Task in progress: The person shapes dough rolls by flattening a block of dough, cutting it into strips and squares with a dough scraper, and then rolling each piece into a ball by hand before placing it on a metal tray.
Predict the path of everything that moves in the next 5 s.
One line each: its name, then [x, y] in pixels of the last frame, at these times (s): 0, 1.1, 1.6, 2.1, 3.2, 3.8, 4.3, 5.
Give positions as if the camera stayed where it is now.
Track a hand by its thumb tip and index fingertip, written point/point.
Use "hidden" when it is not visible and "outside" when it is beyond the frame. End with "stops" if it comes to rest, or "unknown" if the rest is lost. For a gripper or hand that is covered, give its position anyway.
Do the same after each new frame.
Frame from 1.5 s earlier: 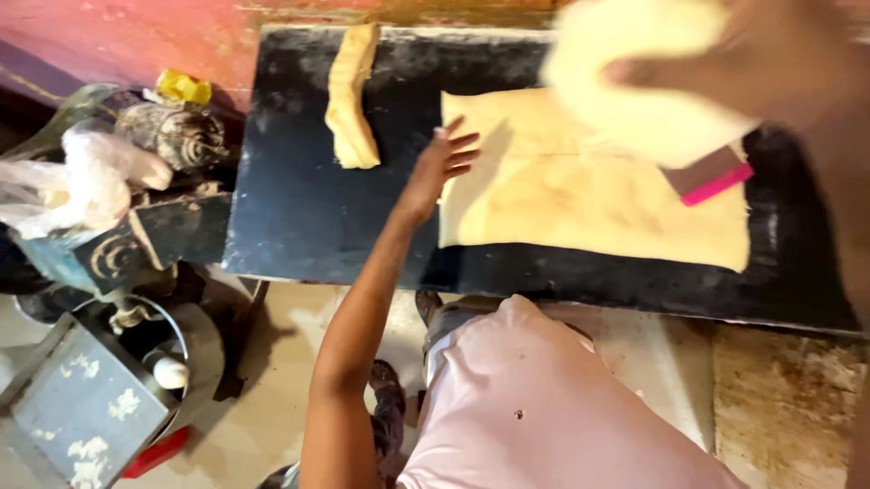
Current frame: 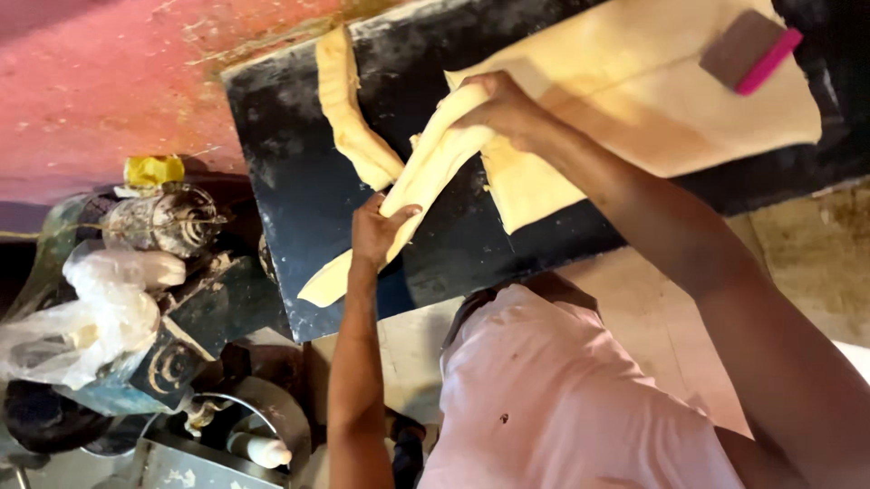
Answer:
long dough strip: [415, 183] [417, 156] [408, 154] [409, 128] [395, 146] [374, 182] [383, 178] [424, 124]
short thick dough strip: [345, 115] [348, 108] [324, 139] stops
left hand: [421, 210]/[402, 203] [387, 154]/[363, 171] [398, 183]/[370, 177] [406, 182]/[387, 180] [387, 198]/[347, 171] [353, 232]/[323, 212] [340, 271]/[308, 239] [378, 216]/[354, 185]
right hand: [454, 125]/[447, 106] [444, 155]/[419, 124] [417, 67]/[423, 40] [421, 39]/[435, 15] [403, 215]/[374, 156] [388, 260]/[352, 201] [378, 310]/[341, 247] [680, 64]/[695, 55]

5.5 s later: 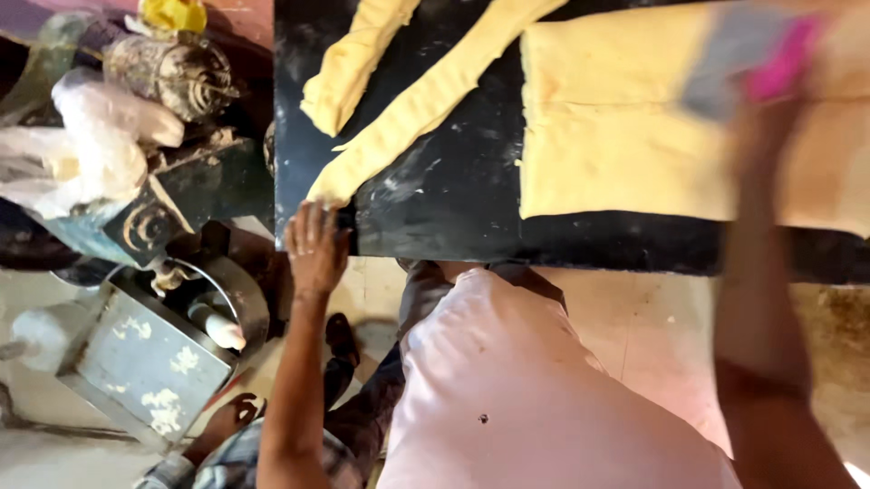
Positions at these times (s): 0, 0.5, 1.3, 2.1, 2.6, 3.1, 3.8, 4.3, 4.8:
long dough strip: [421, 105] [400, 93] [455, 52] [455, 52] hidden hidden hidden hidden hidden
pink-handled dough scraper: hidden [314, 116] [396, 97] [472, 48] outside outside [593, 36] stops
dough piece shaped as a ball: hidden hidden [327, 165] [325, 158] [325, 161] [326, 158] [368, 141] [344, 181] [386, 192]
left hand: [348, 228]/[331, 200] [350, 202]/[336, 176] [338, 184]/[329, 159] [334, 176]/[325, 156] [334, 179]/[323, 158] [330, 176]/[321, 159] [361, 146]/[346, 139] [364, 204]/[359, 164] [372, 184]/[389, 161]

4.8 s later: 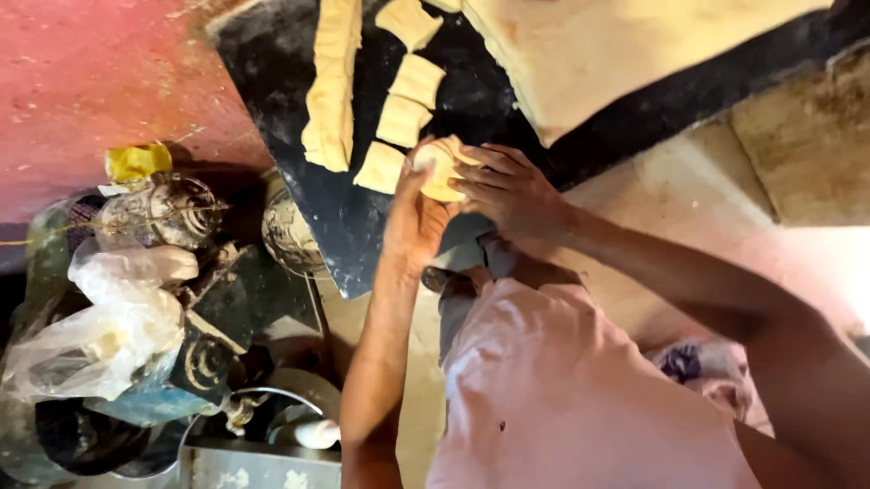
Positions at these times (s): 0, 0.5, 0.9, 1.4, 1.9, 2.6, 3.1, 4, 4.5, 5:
dough piece shaped as a ball: [443, 168] [446, 140] [457, 100] [461, 109] [423, 101] [379, 110] [406, 125] [432, 133] [468, 140] [468, 140]
left hand: [426, 170]/[428, 144] [471, 138]/[455, 98] [472, 76]/[478, 43] [493, 104]/[470, 82] [446, 86]/[432, 56] [402, 98]/[372, 74] [408, 128]/[398, 93] [373, 86]/[428, 28] [357, 148]/[321, 130] [373, 195]/[342, 180]
right hand: [464, 207]/[450, 179] [491, 131]/[479, 110] [509, 81]/[498, 62] [502, 63]/[483, 55] [487, 96]/[472, 86] [508, 174]/[500, 174] [435, 140]/[423, 129] [452, 128]/[445, 96] [501, 104]/[503, 75] [438, 110]/[446, 70]

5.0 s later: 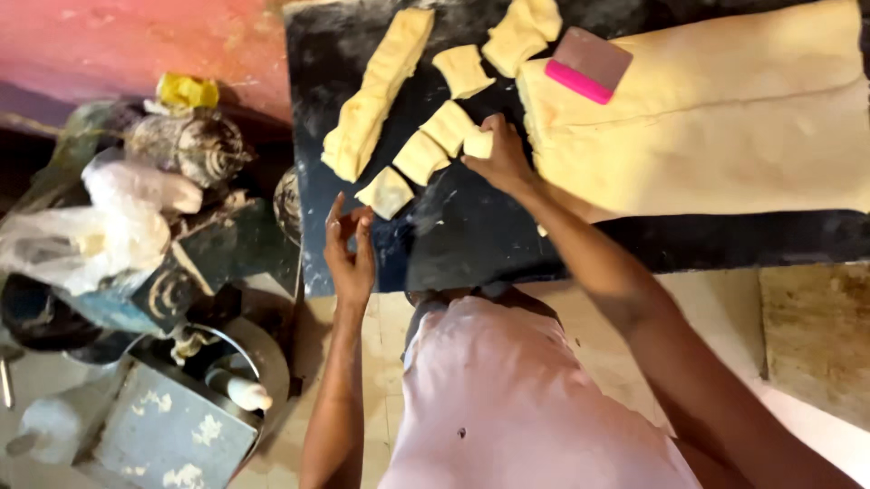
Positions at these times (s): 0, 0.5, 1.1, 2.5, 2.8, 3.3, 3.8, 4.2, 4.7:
blue plastic bucket: hidden hidden hidden [31, 270] [31, 270] [31, 270] [31, 270] [31, 270] [23, 285]
left hand: [363, 223]/[343, 199] [306, 267]/[284, 247] [246, 423]/[210, 417] outside outside outside outside outside outside
right hand: [464, 161]/[485, 130] [441, 191]/[469, 144] [309, 326]/[285, 294] outside outside outside outside outside outside

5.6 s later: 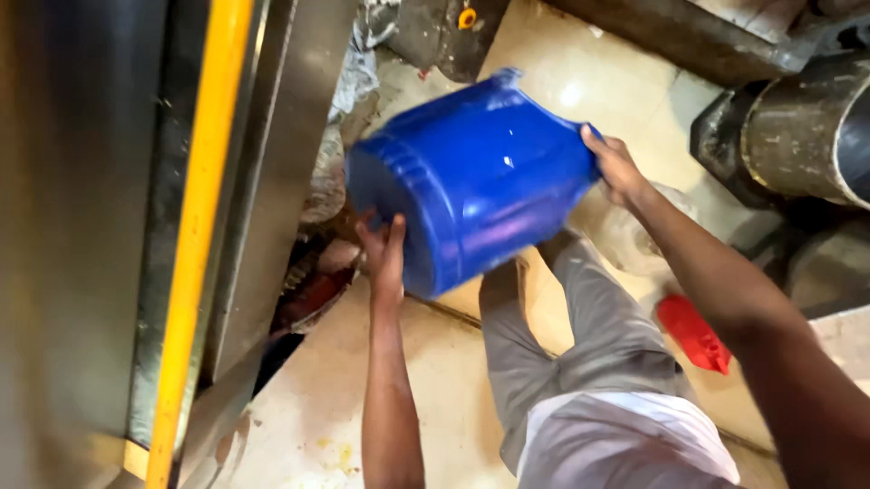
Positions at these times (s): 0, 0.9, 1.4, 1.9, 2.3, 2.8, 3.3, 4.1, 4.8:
blue plastic bucket: [469, 183] [435, 199] [426, 216] stops
left hand: [397, 218]/[374, 207] [441, 229]/[431, 217] [314, 379]/[302, 357] outside [79, 449]/[65, 441] [9, 479]/[6, 463] outside [28, 463]/[9, 451] [94, 444]/[86, 436]
right hand: [584, 129]/[573, 134] [613, 234]/[616, 211] [385, 273]/[375, 229] outside unknown

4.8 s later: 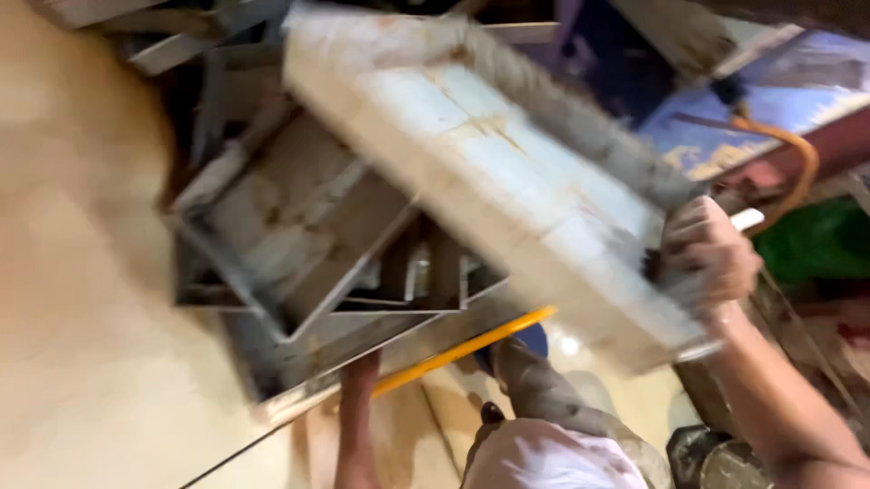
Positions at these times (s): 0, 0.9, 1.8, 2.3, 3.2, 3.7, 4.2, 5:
rust-stained metal tray: [496, 177] [683, 431] outside outside outside outside outside outside
left hand: [381, 331]/[372, 323] [525, 415]/[520, 382] outside outside outside outside outside outside
right hand: [639, 263]/[658, 254] outside outside outside outside outside outside outside

